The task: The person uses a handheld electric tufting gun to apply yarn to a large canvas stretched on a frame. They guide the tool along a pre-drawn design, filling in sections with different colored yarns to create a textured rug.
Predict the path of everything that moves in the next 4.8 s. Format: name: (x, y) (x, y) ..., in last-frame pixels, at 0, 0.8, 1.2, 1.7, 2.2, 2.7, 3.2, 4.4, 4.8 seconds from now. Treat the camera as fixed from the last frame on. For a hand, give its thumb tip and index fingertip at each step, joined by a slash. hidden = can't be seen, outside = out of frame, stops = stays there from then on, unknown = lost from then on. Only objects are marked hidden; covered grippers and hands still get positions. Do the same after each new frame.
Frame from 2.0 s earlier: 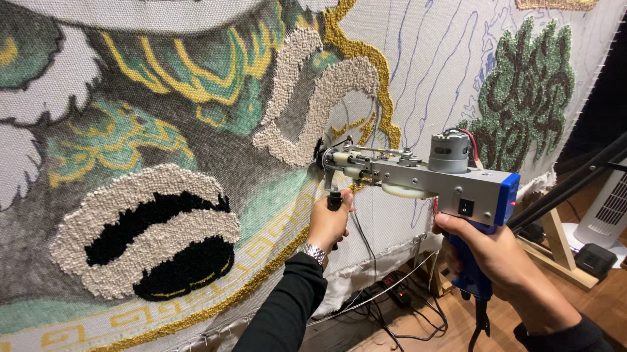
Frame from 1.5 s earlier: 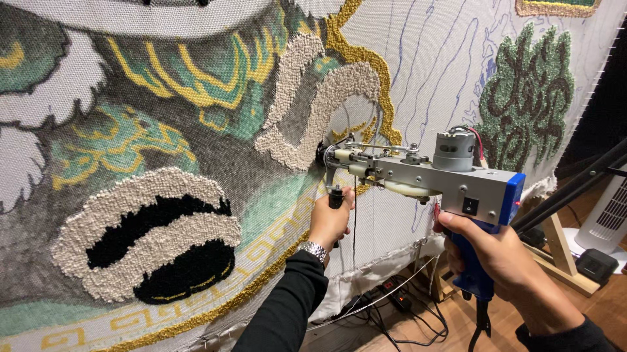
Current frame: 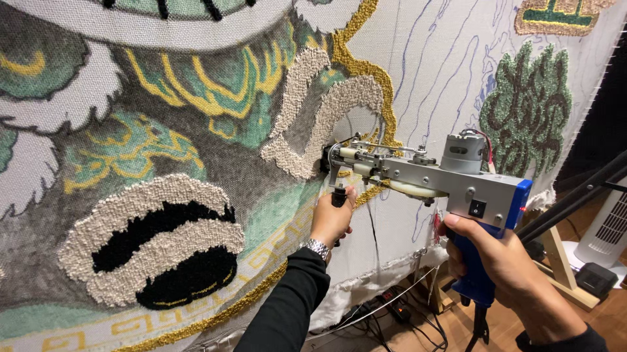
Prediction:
silver and blue tufting gun: (453, 186) (484, 195) (534, 201) (506, 213) (495, 210) (489, 209) (454, 214) (445, 207) (450, 201)
black yarn strand: (372, 227) (372, 236) (397, 235) (392, 260) (385, 262) (382, 261) (369, 256) (375, 240) (381, 236)
left hand: (357, 191)/(356, 195) (377, 202)/(366, 191) (401, 212)/(407, 216) (393, 228)/(399, 231) (387, 232)/(393, 235) (387, 228)/(388, 239) (369, 218)/(368, 219) (357, 207)/(356, 207) (359, 200)/(356, 203)
right hand: (451, 218)/(447, 233) (485, 233)/(482, 254) (541, 238)/(515, 244) (519, 247)/(517, 269) (506, 244)/(506, 264) (498, 241)/(492, 256) (460, 253)/(463, 269) (443, 241)/(444, 255) (449, 232)/(440, 248)

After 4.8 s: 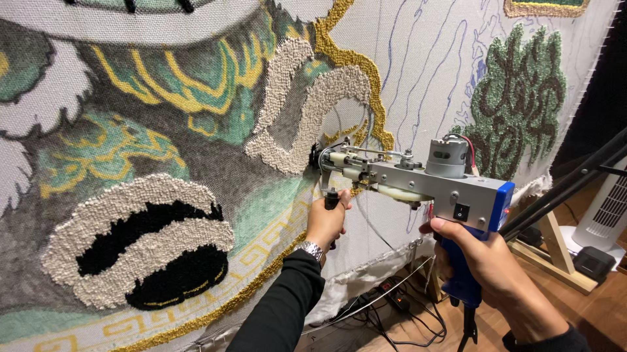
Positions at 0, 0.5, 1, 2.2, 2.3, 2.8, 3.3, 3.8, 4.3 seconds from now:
silver and blue tufting gun: (439, 189) (440, 183) (443, 179) (440, 169) (442, 169) (443, 165) (460, 165) (542, 177) (532, 183)
black yarn strand: (372, 227) (373, 220) (385, 215) (369, 213) (367, 219) (363, 214) (391, 213) (410, 221) (407, 234)
left hand: (348, 192)/(347, 195) (347, 188)/(347, 189) (349, 184)/(347, 185) (349, 172)/(349, 177) (350, 171)/(349, 171) (349, 168)/(347, 168) (363, 172)/(358, 164) (407, 186)/(414, 185) (402, 204)/(407, 204)
right hand: (437, 221)/(430, 237) (438, 217)/(429, 232) (438, 212)/(428, 230) (437, 204)/(436, 223) (439, 204)/(435, 220) (440, 198)/(432, 217) (461, 204)/(457, 223) (551, 216)/(509, 217) (626, 219)/(529, 212)

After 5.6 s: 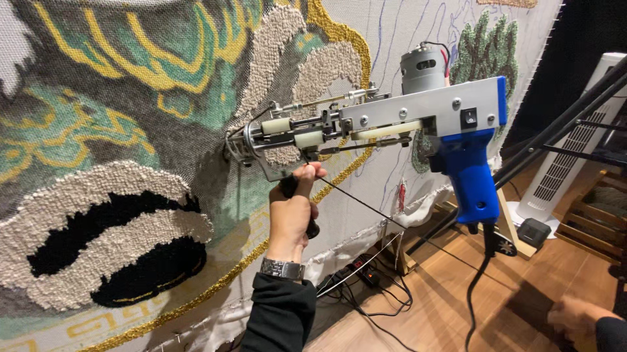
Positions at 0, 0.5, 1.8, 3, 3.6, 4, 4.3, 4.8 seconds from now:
silver and blue tufting gun: (423, 111) (440, 128) (419, 121) (434, 133) (442, 138) (465, 158) (486, 173) (480, 181)
black yarn strand: (372, 209) (356, 189) (311, 206) (323, 215) (326, 216) (348, 228) (364, 235) (368, 240)
left hand: (310, 169)/(319, 168) (317, 169)/(325, 167) (312, 171)/(319, 170) (328, 169)/(333, 166) (334, 170)/(336, 172) (354, 189)/(359, 189) (369, 202)/(376, 205) (375, 206)/(374, 217)
right hand: (529, 296)/(544, 309) (562, 18)/(572, 38) (508, 97)/(437, 145) (465, 144)/(438, 183) (466, 152)/(434, 181) (492, 179)/(459, 204) (510, 197)/(486, 221) (500, 202)/(483, 226)

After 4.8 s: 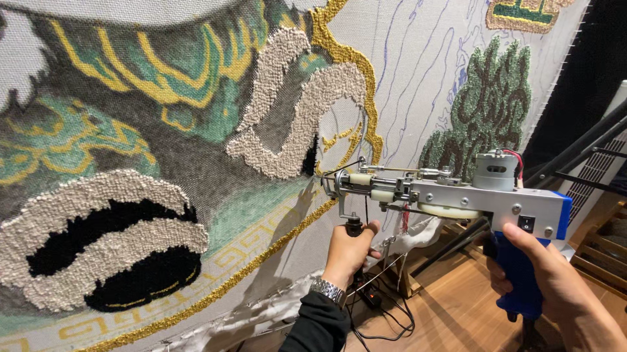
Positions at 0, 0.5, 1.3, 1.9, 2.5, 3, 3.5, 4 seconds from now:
silver and blue tufting gun: (487, 202) (478, 202) (466, 202) (433, 204) (431, 204) (428, 204) (430, 196) (434, 191)
black yarn strand: (368, 256) (360, 255) (349, 257) (333, 248) (335, 251) (332, 246) (338, 238) (348, 230)
left hand: (377, 222)/(376, 233) (372, 221)/(370, 232) (359, 217)/(361, 224) (339, 205)/(339, 210) (337, 214)/(341, 221) (335, 207)/(336, 209) (335, 198)/(337, 204) (337, 196)/(336, 207)
right hand: (508, 226)/(489, 249) (500, 228)/(480, 250) (481, 228)/(470, 250) (438, 236)/(429, 253) (432, 233)/(414, 253) (427, 229)/(415, 256) (431, 222)/(417, 248) (434, 216)/(418, 245)

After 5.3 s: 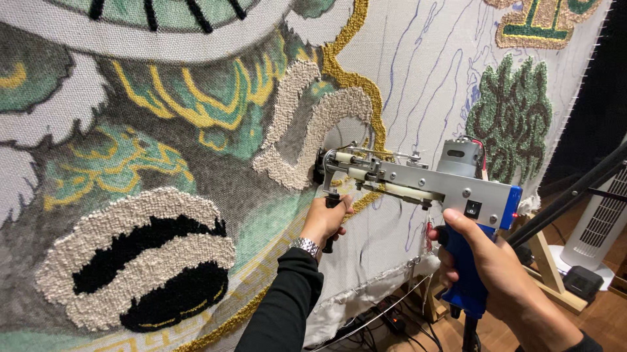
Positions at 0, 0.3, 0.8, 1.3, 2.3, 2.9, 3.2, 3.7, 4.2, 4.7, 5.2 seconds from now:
silver and blue tufting gun: (449, 188) (447, 186) (450, 181) (450, 178) (455, 172) (501, 190) (533, 204) (512, 221) (485, 220) (484, 221) (517, 213)
black yarn strand: (370, 235) (375, 233) (371, 231) (370, 226) (382, 218) (389, 231) (406, 245) (398, 270) (385, 272) (383, 274) (402, 253)
left hand: (350, 196)/(349, 208) (350, 196)/(349, 204) (352, 190)/(352, 202) (351, 185)/(350, 193) (352, 176)/(351, 182) (388, 196)/(383, 188) (411, 210)/(414, 212) (398, 233)/(403, 233) (384, 237)/(386, 240) (384, 240)/(382, 242) (330, 199)/(320, 208)
right hand: (450, 214)/(431, 239) (447, 207)/(430, 238) (450, 204)/(430, 233) (450, 201)/(429, 228) (454, 198)/(429, 223) (511, 221)/(482, 243) (549, 238)/(508, 245) (528, 249)/(500, 265) (505, 248)/(495, 272) (505, 248)/(490, 270) (540, 245)/(506, 260)

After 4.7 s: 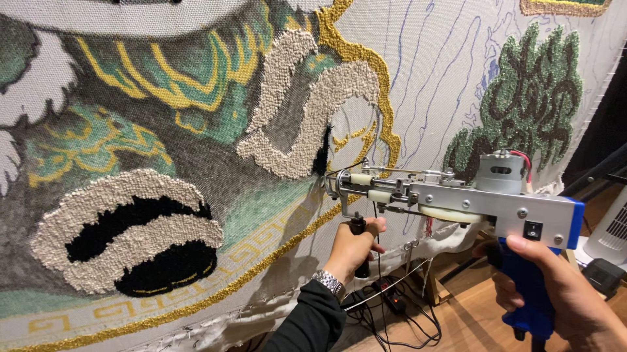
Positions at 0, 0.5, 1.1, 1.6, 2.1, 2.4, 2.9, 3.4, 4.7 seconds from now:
silver and blue tufting gun: (493, 207) (533, 200) (494, 209) (485, 205) (483, 205) (488, 203) (484, 201) (478, 202) (430, 212)
black yarn strand: (378, 256) (396, 236) (365, 242) (365, 241) (368, 243) (367, 243) (366, 244) (365, 243) (356, 246)
left hand: (381, 221)/(380, 223) (324, 176)/(313, 185) (313, 168)/(305, 180) (313, 169)/(305, 181) (312, 169)/(304, 181) (313, 168)/(305, 181) (312, 168)/(304, 179) (312, 169)/(304, 181) (351, 209)/(350, 210)
right hand: (513, 238)/(495, 260) (555, 237)/(514, 251) (513, 242)/(495, 258) (504, 240)/(492, 262) (503, 237)/(492, 260) (506, 236)/(489, 257) (503, 234)/(486, 259) (496, 236)/(485, 261) (428, 250)/(433, 262)

